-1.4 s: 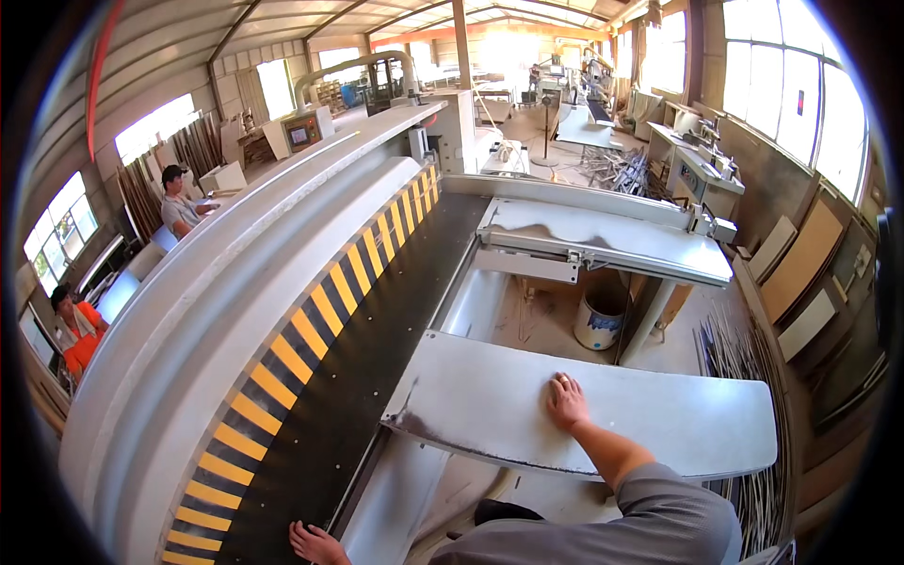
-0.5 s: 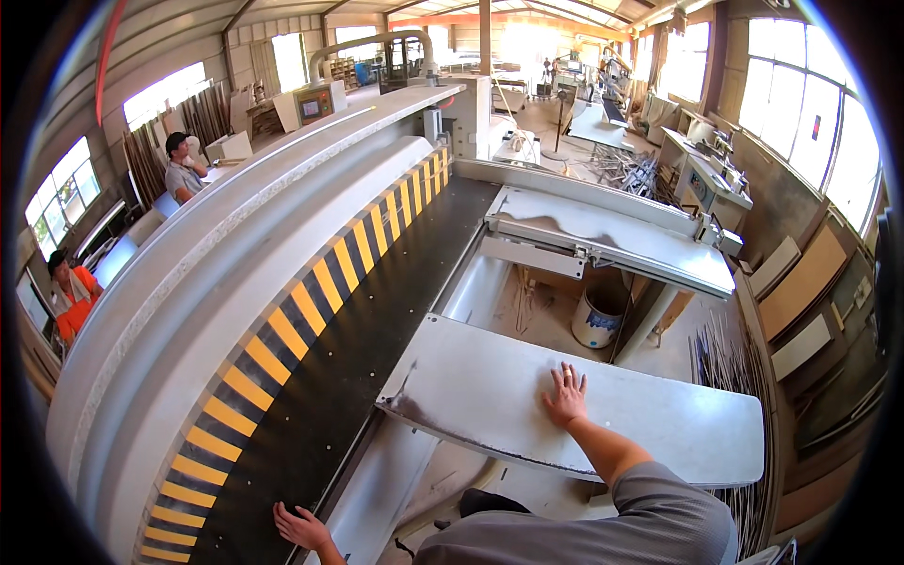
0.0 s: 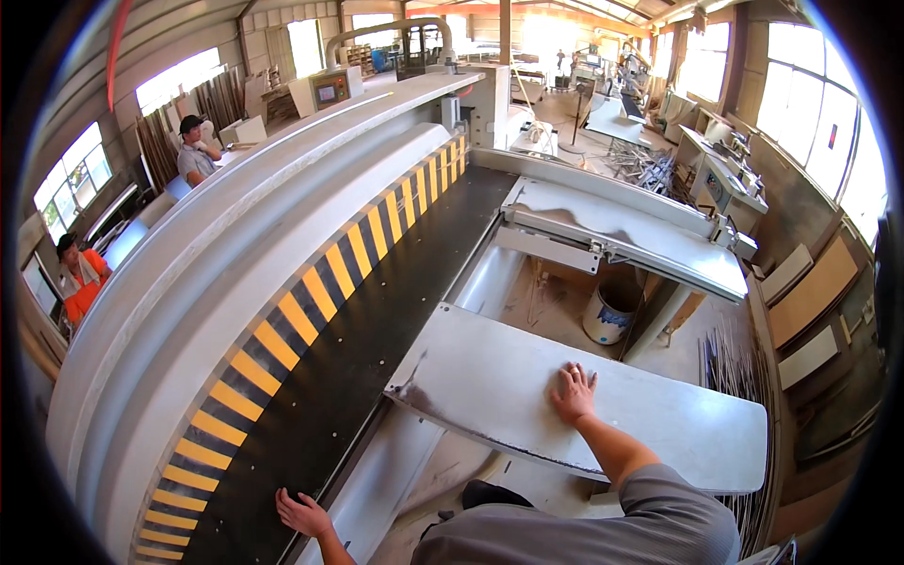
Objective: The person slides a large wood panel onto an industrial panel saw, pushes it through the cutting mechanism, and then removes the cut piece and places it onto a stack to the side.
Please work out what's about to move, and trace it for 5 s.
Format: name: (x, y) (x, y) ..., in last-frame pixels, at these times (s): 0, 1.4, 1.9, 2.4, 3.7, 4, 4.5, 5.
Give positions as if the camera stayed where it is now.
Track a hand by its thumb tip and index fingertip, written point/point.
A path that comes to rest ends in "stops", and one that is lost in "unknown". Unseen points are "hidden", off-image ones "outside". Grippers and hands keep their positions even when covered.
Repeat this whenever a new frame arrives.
large black TRX-printed wood panel: hidden hidden (310, 371) (384, 359) (291, 503) (223, 528) (213, 403) (236, 338)
long thin offcut strip: hidden hidden (346, 401) (455, 369) hidden hidden hidden hidden
left hand: (297, 495)/(283, 490) (313, 400)/(302, 390) (347, 413)/(323, 398) (380, 491)/(376, 477) unknown
right hand: (554, 391)/(564, 370) (565, 393)/(570, 369) (568, 394)/(572, 369) (553, 398)/(561, 372) (428, 402)/(422, 426) (394, 404)/(391, 411) (340, 455)/(356, 474) (347, 430)/(352, 434)

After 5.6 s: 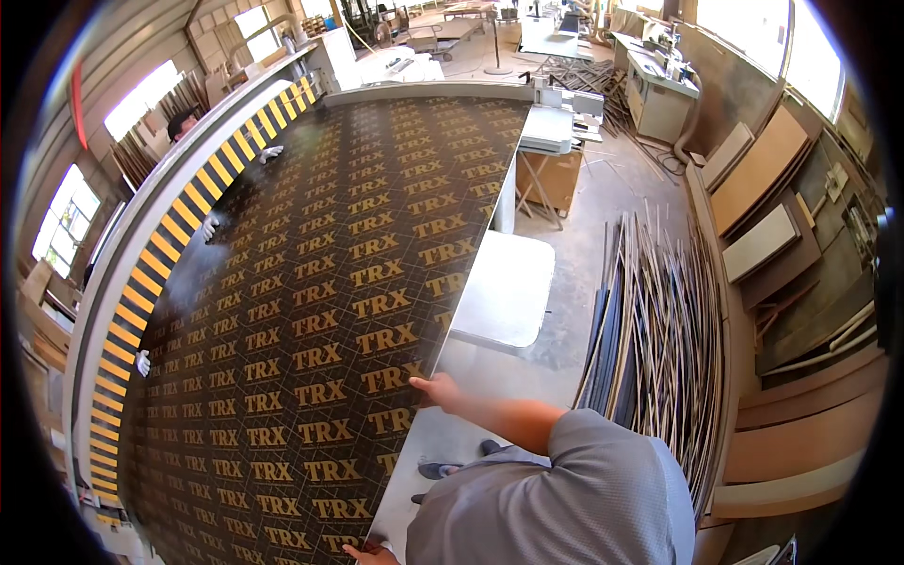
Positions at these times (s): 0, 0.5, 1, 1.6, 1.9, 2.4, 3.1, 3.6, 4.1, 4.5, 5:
large black TRX-printed wood panel: (297, 297) (299, 303) (283, 299) (278, 307) (277, 307) (256, 389) (262, 394) (261, 387) (253, 380) (246, 369) (254, 364)
left hand: (347, 545)/(349, 529) (346, 539)/(353, 530) (346, 542)/(350, 531) (344, 543)/(357, 539) (339, 540)/(354, 540) (342, 542)/(358, 545) (345, 543)/(361, 546) (347, 544)/(363, 547) (349, 548)/(369, 545) (349, 551)/(370, 545) (314, 545)/(299, 545)
right hand: (410, 379)/(411, 384) (412, 375)/(418, 382) (418, 363)/(414, 375) (414, 368)/(411, 370) (416, 367)/(412, 371) (411, 364)/(409, 368) (417, 365)/(413, 369) (423, 366)/(420, 367) (428, 371)/(424, 371) stops

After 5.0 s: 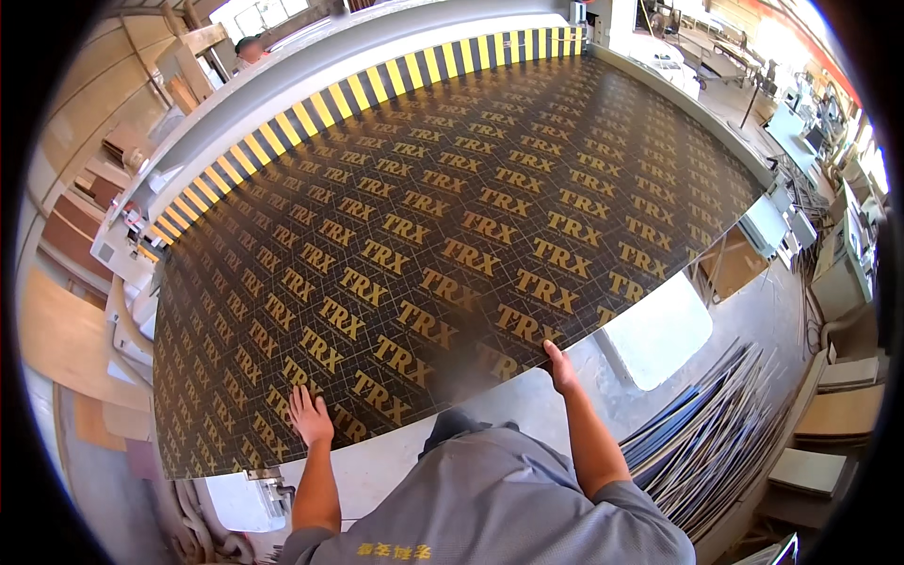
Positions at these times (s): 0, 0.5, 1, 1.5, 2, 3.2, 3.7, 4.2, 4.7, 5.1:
large black TRX-printed wood panel: (412, 215) (428, 221) (420, 256) (420, 257) (413, 259) stops
right hand: (548, 340)/(538, 338) (563, 292)/(564, 287) (561, 301)/(566, 279) stops

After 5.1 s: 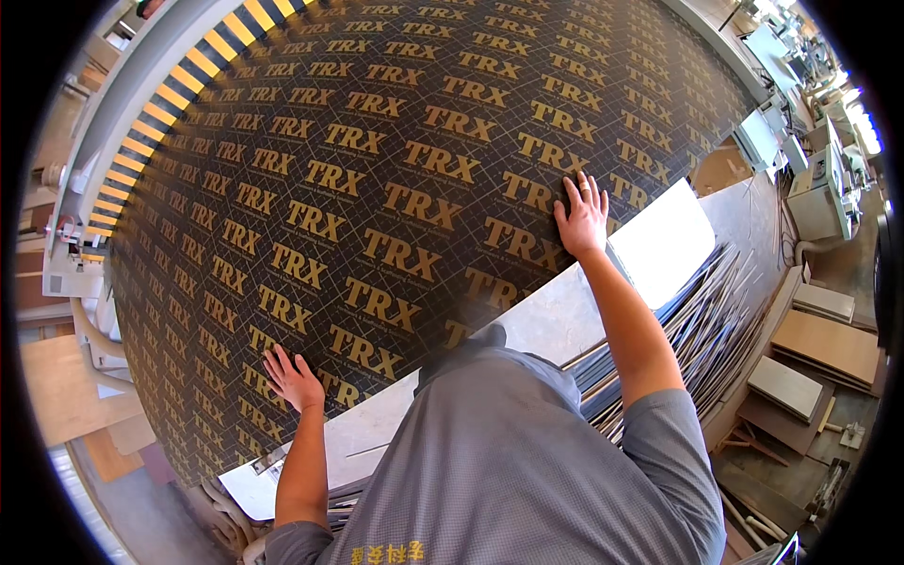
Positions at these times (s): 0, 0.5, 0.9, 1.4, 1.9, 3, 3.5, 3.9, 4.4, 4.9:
large black TRX-printed wood panel: (370, 177) (362, 177) (357, 174) (358, 178) (343, 182) (310, 194) (316, 163) (352, 140) (383, 127) (376, 123)
right hand: (561, 201)/(572, 177) (536, 206)/(551, 175) (470, 235)/(470, 200) (465, 227)/(458, 196) (454, 204)/(451, 174) (501, 256)/(508, 222) (500, 261)/(506, 227) (494, 265)/(501, 229) (505, 283)/(476, 264) (513, 294)/(485, 274)

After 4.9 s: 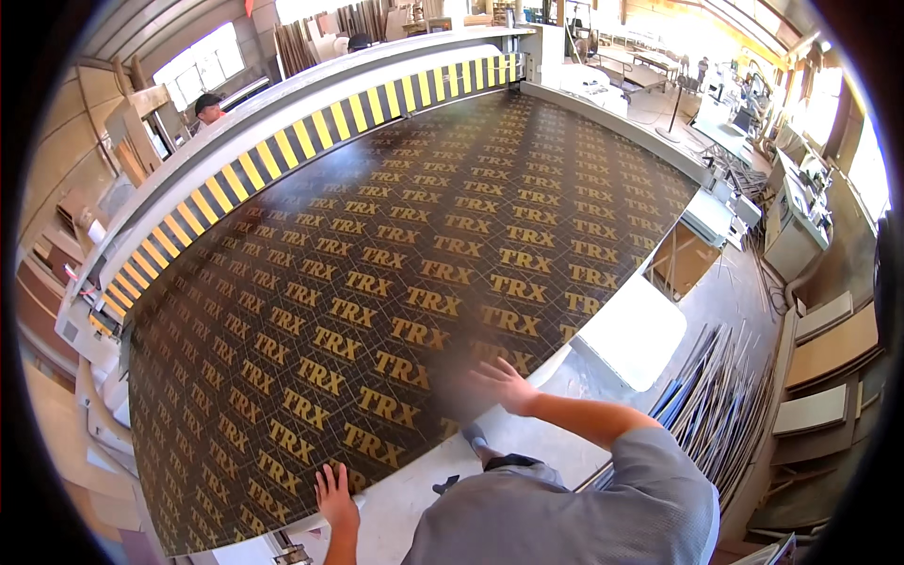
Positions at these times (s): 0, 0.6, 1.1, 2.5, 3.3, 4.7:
large black TRX-printed wood panel: (388, 268) (383, 269) (382, 293) hidden hidden hidden
left hand: (346, 495)/(343, 463) (333, 466)/(311, 457) (327, 466)/(311, 457) (543, 403)/(541, 380) (763, 423)/(759, 411) (746, 426)/(747, 419)
right hand: (499, 399)/(474, 384) (510, 353)/(510, 347) (505, 346)/(505, 338) outside outside (792, 344)/(791, 340)

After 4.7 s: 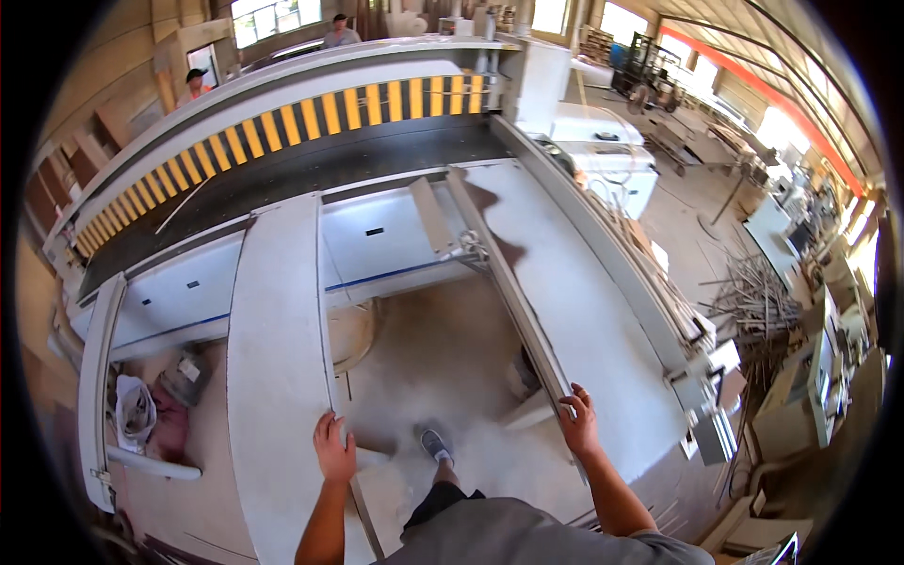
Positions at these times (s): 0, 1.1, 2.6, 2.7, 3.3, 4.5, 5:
large black TRX-printed wood panel: hidden (278, 152) (387, 137) (389, 136) (367, 141) (405, 135) (396, 134)
left hand: (350, 436)/(342, 420) (289, 231)/(280, 222) (414, 145)/(403, 145) (419, 143)/(409, 142) (387, 146)/(375, 144) (416, 145)/(403, 139) (413, 156)/(406, 148)
right hand: (563, 409)/(563, 402) (498, 209)/(507, 202) (498, 213)/(514, 203) (496, 213)/(512, 202) (492, 208)/(509, 199) stops

